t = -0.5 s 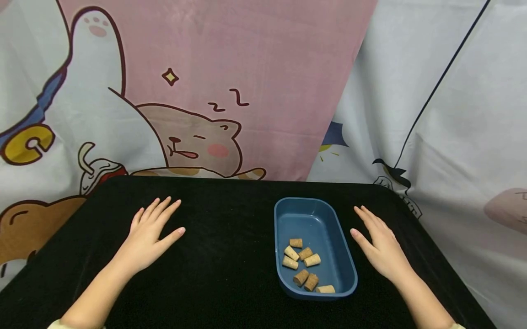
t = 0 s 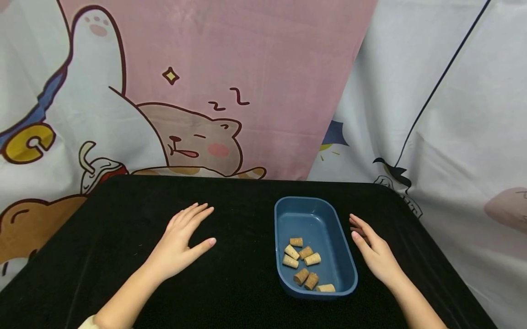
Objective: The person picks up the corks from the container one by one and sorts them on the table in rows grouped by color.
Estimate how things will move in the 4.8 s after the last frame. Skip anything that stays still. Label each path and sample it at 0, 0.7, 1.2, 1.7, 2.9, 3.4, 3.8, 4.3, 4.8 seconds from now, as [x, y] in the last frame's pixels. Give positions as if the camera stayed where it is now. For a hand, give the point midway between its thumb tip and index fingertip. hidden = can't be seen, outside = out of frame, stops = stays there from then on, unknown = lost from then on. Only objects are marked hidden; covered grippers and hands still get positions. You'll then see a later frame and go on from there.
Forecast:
light beige cork: [312, 260] [312, 260] [312, 260] [312, 260] [312, 260] [314, 259] [319, 253] [313, 240] [293, 218]
left hand: [219, 225] [267, 232] [295, 235] [315, 240] [322, 261] [323, 262] [328, 256] [323, 242] [303, 221]
right hand: [358, 224] [356, 231] stops

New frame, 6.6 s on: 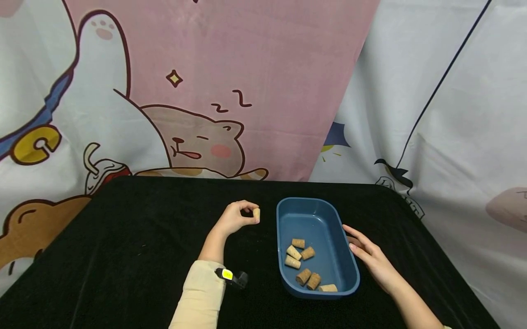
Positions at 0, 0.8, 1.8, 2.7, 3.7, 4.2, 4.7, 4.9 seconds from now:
left hand: [264, 214] [265, 213] [297, 207] [321, 237] [339, 282] [339, 292] stops

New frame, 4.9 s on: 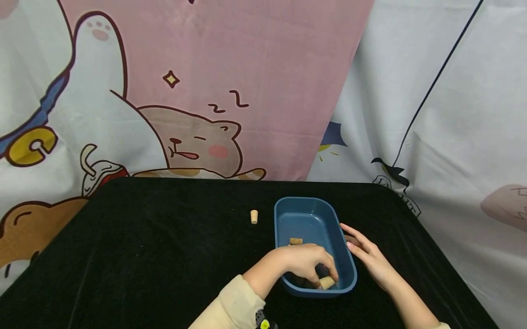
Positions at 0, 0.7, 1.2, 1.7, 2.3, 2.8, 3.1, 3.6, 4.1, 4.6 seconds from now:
light beige cork: [326, 283] [328, 267] [323, 248] [302, 233] [272, 224] [260, 220] [257, 218] [246, 211] [239, 211] [239, 211]
left hand: [336, 286] [339, 269] [333, 251] [312, 235] [282, 227] [270, 220] [265, 218] [256, 213] [250, 212] [247, 209]

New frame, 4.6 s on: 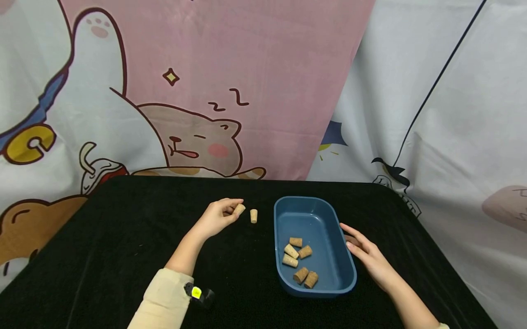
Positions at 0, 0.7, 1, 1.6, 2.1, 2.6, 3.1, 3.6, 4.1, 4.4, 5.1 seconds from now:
left hand: [247, 209] [248, 213] [249, 214] [248, 214] [252, 206] [278, 217] [295, 232] [300, 240] [298, 247] stops

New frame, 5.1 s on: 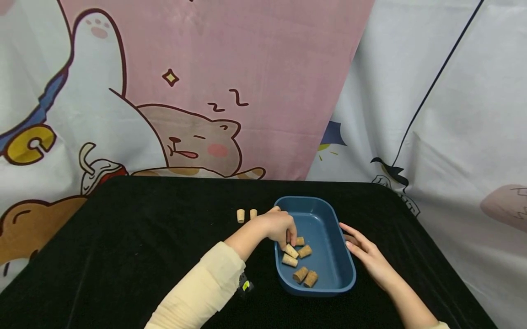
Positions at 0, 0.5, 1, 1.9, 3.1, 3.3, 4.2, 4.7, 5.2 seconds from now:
light beige cork: [291, 251] [291, 252] [292, 252] [299, 237] [257, 206] [250, 204] [232, 208] [231, 214] [230, 217]
left hand: [295, 249] [295, 249] [296, 249] [301, 235] [263, 199] [255, 197] [236, 203] [236, 208] [236, 213]

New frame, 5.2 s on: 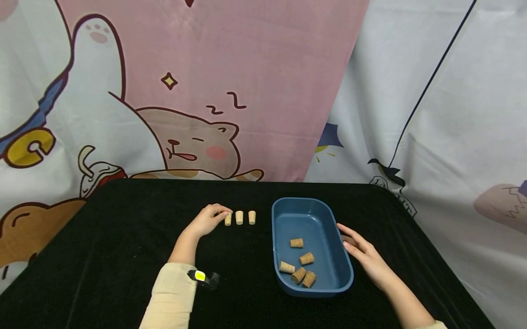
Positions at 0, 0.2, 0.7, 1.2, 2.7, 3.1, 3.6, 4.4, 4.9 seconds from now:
light beige cork: [287, 268] [287, 268] [287, 268] [287, 268] [287, 268] [287, 268] [291, 266] [298, 249] [284, 228]
left hand: [235, 214] [234, 214] [238, 201] [266, 205] [297, 265] [296, 270] [298, 268] [305, 251] [290, 229]

